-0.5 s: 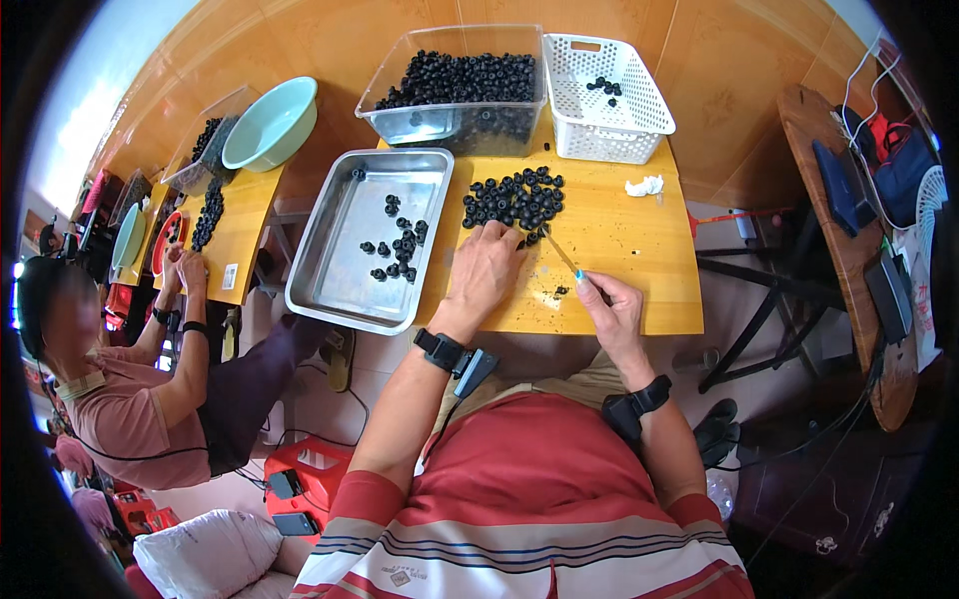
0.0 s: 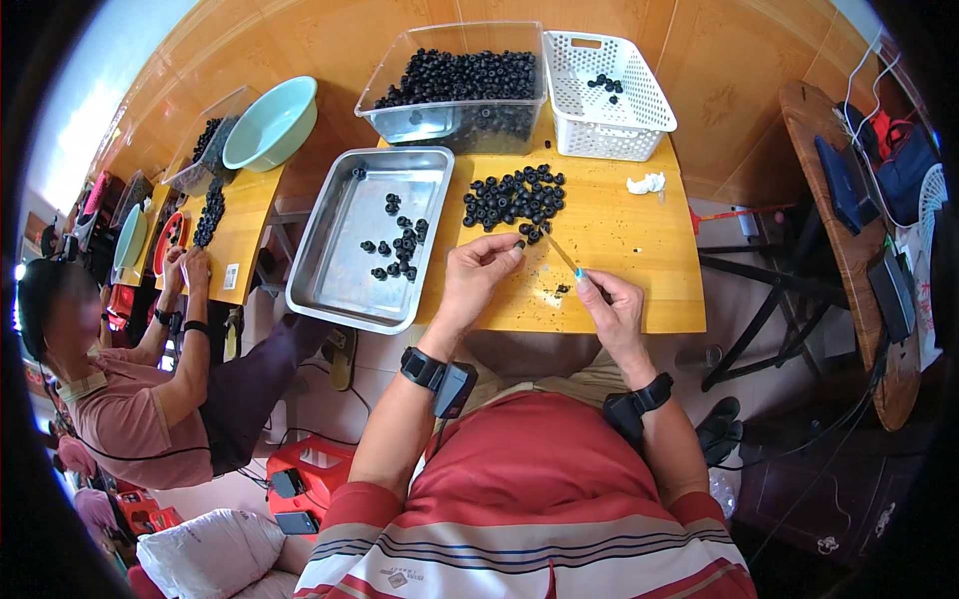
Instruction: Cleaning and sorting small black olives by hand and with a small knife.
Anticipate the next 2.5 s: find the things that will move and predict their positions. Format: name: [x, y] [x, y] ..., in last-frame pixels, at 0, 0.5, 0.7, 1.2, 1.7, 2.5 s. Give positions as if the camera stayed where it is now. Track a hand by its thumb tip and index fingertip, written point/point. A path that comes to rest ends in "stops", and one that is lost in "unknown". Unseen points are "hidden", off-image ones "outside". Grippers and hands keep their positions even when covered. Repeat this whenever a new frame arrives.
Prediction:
small knife with blue-banded handle: [577, 271] [569, 278] [565, 280] [561, 284] [572, 273] [579, 268]
small black olive: [520, 244] [521, 251] [519, 253] [515, 261] [485, 267] hidden
left hand: [518, 257]/[519, 242] [511, 253]/[518, 242] [508, 252]/[520, 240] [504, 260]/[513, 252] [473, 269]/[478, 260] [523, 259]/[520, 241]

